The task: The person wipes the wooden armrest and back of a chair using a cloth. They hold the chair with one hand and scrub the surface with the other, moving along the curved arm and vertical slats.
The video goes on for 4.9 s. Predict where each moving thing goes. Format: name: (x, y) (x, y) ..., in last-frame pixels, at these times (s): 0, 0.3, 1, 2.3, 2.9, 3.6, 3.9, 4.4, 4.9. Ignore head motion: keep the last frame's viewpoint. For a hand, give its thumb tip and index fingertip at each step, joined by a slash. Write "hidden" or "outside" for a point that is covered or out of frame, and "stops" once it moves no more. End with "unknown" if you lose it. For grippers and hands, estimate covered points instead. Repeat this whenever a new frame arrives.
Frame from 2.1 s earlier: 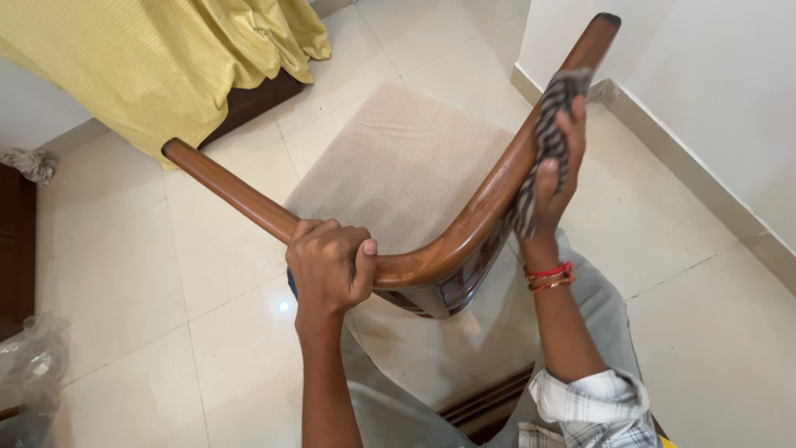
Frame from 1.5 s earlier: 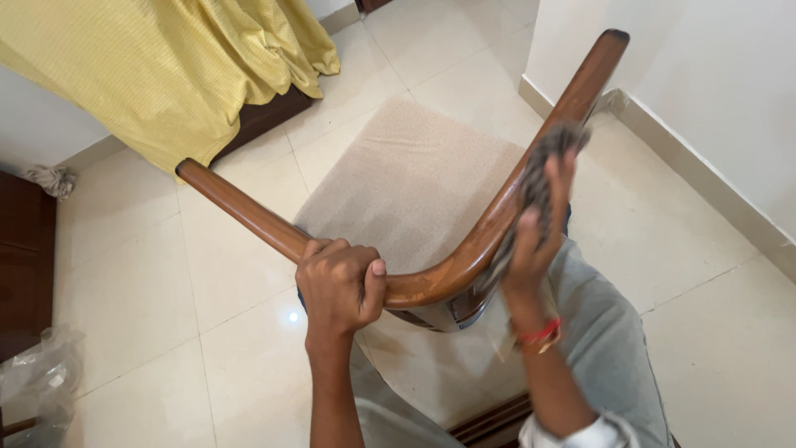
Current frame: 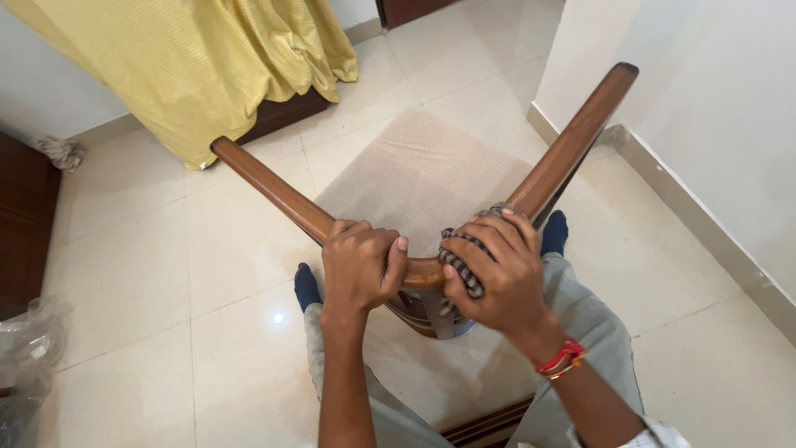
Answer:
wooden chair with beige seat: (427, 214) (425, 221) (423, 221) (425, 222) (427, 218) (448, 216) (448, 220) (441, 215) (436, 216)
grey checked cloth: (468, 255) (503, 216) (476, 241) (451, 318) (482, 242) (501, 271) (489, 294) (547, 223) (508, 280)
right hand: (449, 267)/(448, 251) (494, 240)/(490, 215) (466, 279)/(460, 257) (442, 342)/(434, 332) (474, 281)/(471, 260) (474, 303)/(496, 275) (492, 303)/(511, 271) (528, 244)/(559, 215) (515, 278)/(546, 245)

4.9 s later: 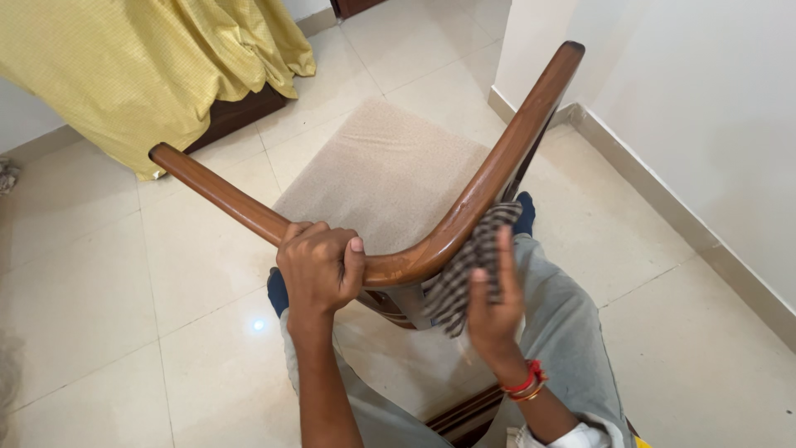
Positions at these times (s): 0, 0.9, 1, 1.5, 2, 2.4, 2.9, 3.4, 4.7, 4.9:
wooden chair with beige seat: (389, 209) (383, 213) (383, 214) (380, 214) (413, 200) (415, 195) (416, 200) (416, 199) (413, 198) (422, 190)
grey checked cloth: (470, 268) (515, 106) (496, 133) (461, 210) (503, 175) (525, 116) (515, 206) (495, 267) (486, 198) (504, 171)
left hand: (357, 236)/(356, 247) (360, 239)/(358, 251) (360, 240)/(358, 249) (350, 229)/(351, 254) (426, 218)/(418, 241) (464, 206)/(449, 236) (393, 213)/(363, 251) (380, 206)/(365, 235) (372, 197)/(362, 238) (400, 185)/(388, 227)
right hand: (476, 265)/(504, 229) (524, 131)/(508, 126) (498, 156)/(477, 163) (412, 246)/(406, 242) (510, 195)/(488, 191) (544, 114)/(519, 119) (483, 257)/(492, 236) (474, 293)/(493, 268) (475, 244)/(465, 227) (502, 215)/(495, 199)

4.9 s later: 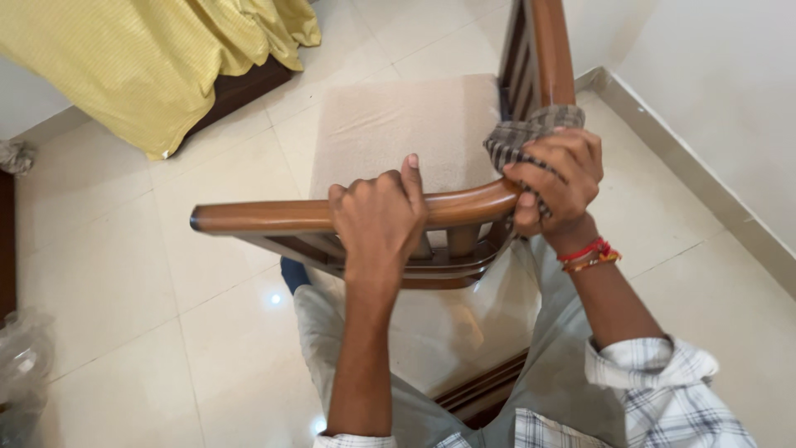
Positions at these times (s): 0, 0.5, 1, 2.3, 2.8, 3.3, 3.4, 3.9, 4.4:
wooden chair with beige seat: (435, 162) (445, 137) (435, 131) (424, 138) (419, 148) (423, 130) (422, 143) (426, 141) (417, 149)
grey checked cloth: (525, 139) (595, 59) (498, 149) (484, 171) (510, 140) (464, 158) (501, 144) (455, 182) (459, 188)
left hand: (412, 157)/(399, 202) (498, 179)/(448, 184) (400, 175)/(388, 198) (326, 197)/(326, 214) (322, 195)/(324, 212) stops
right hand: (522, 187)/(514, 170) (607, 105)/(593, 77) (454, 212)/(442, 172) (407, 195)/(409, 179) (479, 193)/(493, 154) (428, 220)/(425, 168) (477, 192)/(488, 130) (384, 230)/(374, 185) (467, 228)/(448, 153)

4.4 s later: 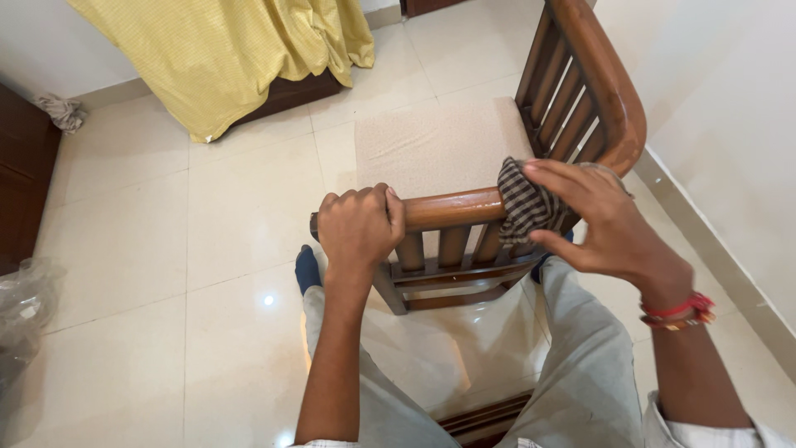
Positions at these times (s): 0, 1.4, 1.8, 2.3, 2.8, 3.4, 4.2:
wooden chair with beige seat: (485, 164) (480, 152) (474, 157) (477, 147) (482, 146) (483, 157) (496, 161)
grey checked cloth: (529, 202) (494, 200) (534, 193) (487, 210) (509, 193) (548, 182) (606, 167)
right hand: (529, 238)/(525, 169) (428, 200)/(442, 189) (511, 171)/(522, 173) (464, 186)/(477, 183) (416, 188)/(446, 191) (527, 171)/(535, 172) (589, 166)/(581, 157)

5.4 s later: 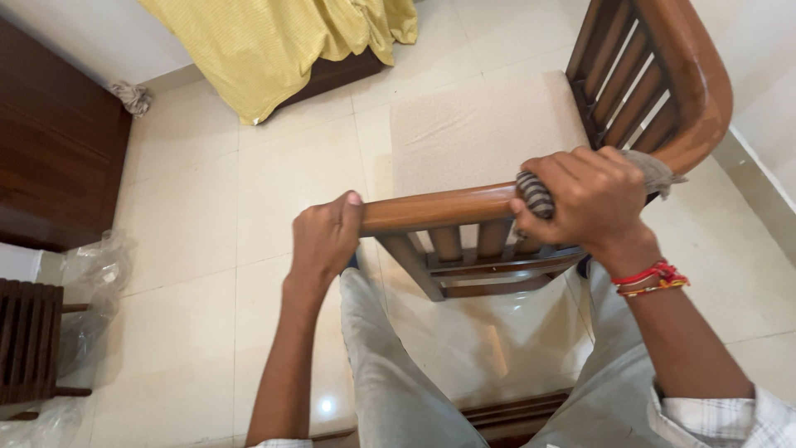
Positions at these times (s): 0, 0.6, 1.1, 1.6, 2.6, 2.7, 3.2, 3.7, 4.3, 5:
wooden chair with beige seat: (529, 143) (532, 143) (552, 139) (543, 142) (531, 144) (538, 135) (523, 130) (527, 141) (540, 144) (545, 142)
grey checked cloth: (547, 193) (587, 158) (511, 190) (490, 195) (529, 191) (530, 184) (524, 182) (526, 194) (484, 237) (477, 240)
left hand: (353, 194)/(359, 214) (421, 194)/(425, 212) (441, 179)/(442, 206) (428, 167)/(438, 209) (464, 223)/(459, 220) (550, 336)/(548, 310) outside (429, 193)/(449, 204) stops
right hand: (513, 194)/(533, 174) (566, 147)/(573, 146) (460, 231)/(466, 206) (430, 242)/(441, 199) (500, 181)/(505, 182) (503, 180)/(506, 181) (501, 179)/(504, 183) (500, 193)/(501, 174) (468, 272)/(456, 248) (448, 270)/(437, 251)

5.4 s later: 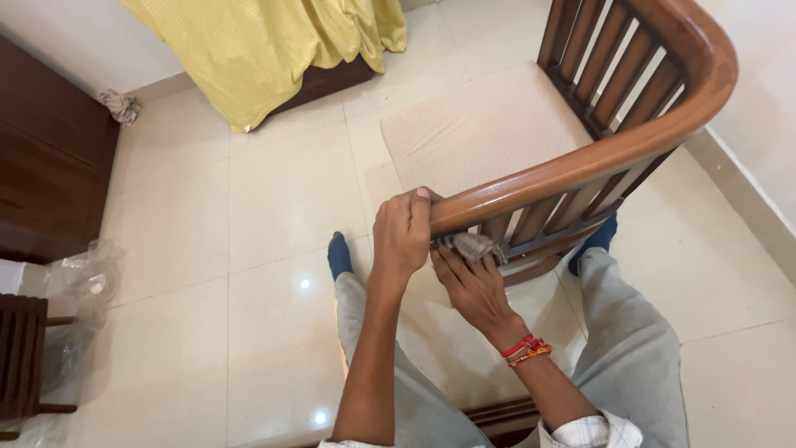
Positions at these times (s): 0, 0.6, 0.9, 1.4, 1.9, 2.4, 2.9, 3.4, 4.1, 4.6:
grey checked cloth: (470, 246) (590, 140) (498, 181) (652, 119) (523, 174) (613, 140) (507, 199) (506, 185) (477, 220) (575, 181)
left hand: (422, 188)/(440, 203) (421, 194)/(443, 207) (423, 190)/(437, 206) (416, 193)/(437, 206) (415, 194)/(436, 207) (416, 192)/(437, 205) (415, 194)/(434, 206) (416, 193)/(436, 204) (416, 196)/(430, 208) (407, 195)/(433, 208)
right hand: (448, 272)/(437, 251) (564, 190)/(563, 152) (448, 239)/(447, 204) (621, 150)/(607, 127) (473, 214)/(475, 181) (545, 166)/(555, 144) (560, 168)/(545, 138) (492, 205)/(487, 178) (434, 213)/(440, 199) (568, 154)/(562, 146)

